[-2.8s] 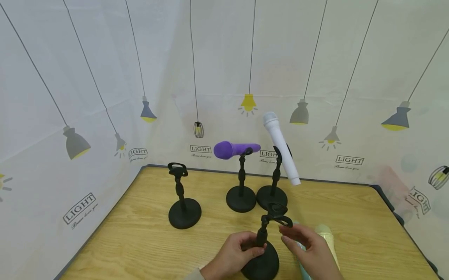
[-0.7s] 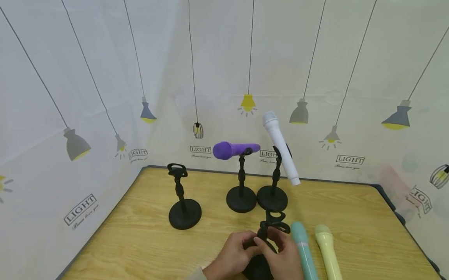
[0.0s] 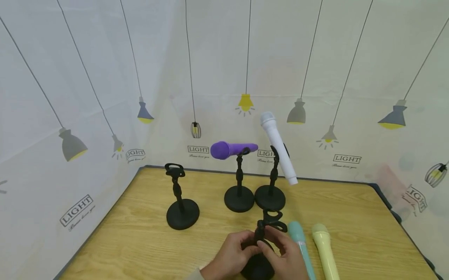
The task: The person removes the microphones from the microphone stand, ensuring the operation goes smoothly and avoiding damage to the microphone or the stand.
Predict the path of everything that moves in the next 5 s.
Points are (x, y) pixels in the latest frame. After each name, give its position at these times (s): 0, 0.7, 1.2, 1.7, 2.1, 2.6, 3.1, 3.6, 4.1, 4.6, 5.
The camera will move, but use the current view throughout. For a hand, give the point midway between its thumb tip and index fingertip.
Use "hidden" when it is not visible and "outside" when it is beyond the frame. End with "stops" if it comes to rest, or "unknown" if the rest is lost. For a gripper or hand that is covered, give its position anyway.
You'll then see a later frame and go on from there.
black microphone stand: (259, 240) (244, 230) (232, 218) (224, 210) (219, 205) (213, 201) (208, 199) stops
left hand: (262, 237) (248, 224) (235, 213) (228, 207) (222, 204) (216, 200) (211, 199) (208, 200) (226, 209) (236, 199) (238, 190)
right hand: (257, 227) (252, 222) (244, 217) (237, 216) (236, 216) (235, 217) (235, 217) (241, 215) (246, 208) (252, 198) (251, 189)

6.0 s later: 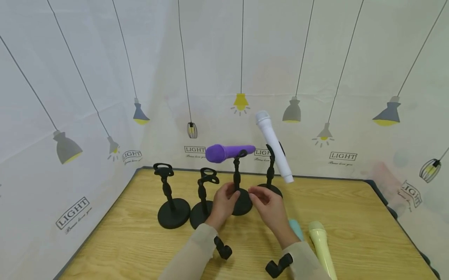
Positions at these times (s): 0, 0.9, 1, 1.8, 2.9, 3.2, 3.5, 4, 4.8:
purple microphone: (230, 152) (239, 166) (240, 171) (241, 192) (238, 200) (236, 200) (237, 200) (233, 199) (221, 196)
black microphone stand: (237, 185) (245, 205) (246, 210) (248, 232) (249, 239) stops
left hand: (238, 184) (247, 202) (248, 207) (251, 227) (254, 235) stops
right hand: (249, 188) (255, 192) (255, 193) (253, 197) (230, 195) (228, 196) (228, 195) (225, 195) (213, 192)

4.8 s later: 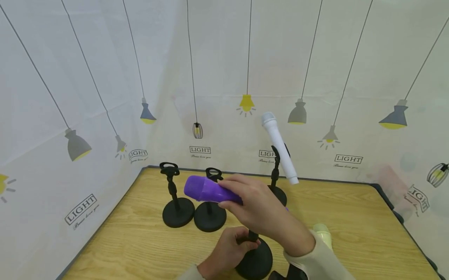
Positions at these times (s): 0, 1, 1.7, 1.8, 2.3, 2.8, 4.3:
purple microphone: (228, 194) (211, 190) (198, 192) (202, 191) (233, 192) (256, 195) (322, 235)
black microphone stand: (253, 240) (253, 241) (253, 253) (254, 252) (254, 240) stops
right hand: (219, 192) (203, 188) (191, 189) (194, 189) (225, 189) (249, 192) (313, 226)

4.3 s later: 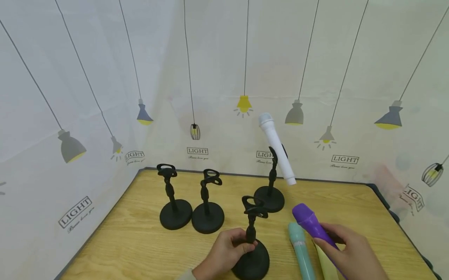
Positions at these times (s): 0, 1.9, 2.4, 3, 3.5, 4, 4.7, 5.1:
purple microphone: (320, 235) hidden hidden (338, 253) stops

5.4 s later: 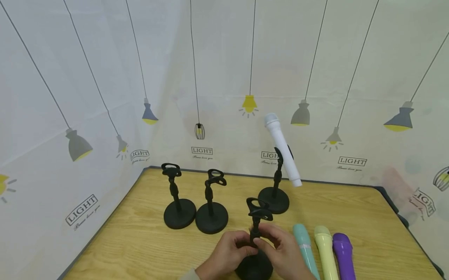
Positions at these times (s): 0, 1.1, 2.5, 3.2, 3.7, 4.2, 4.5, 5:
black microphone stand: (255, 240) (255, 242) (238, 241) (215, 238) (200, 236) (178, 233) (169, 231) (161, 230)
left hand: (258, 241) (258, 240) (242, 237) (220, 232) (207, 233) (186, 229) (177, 228) (170, 226)
right hand: (251, 227) (263, 221) (251, 212) (236, 219) (228, 223) (221, 225) (217, 227) (217, 228)

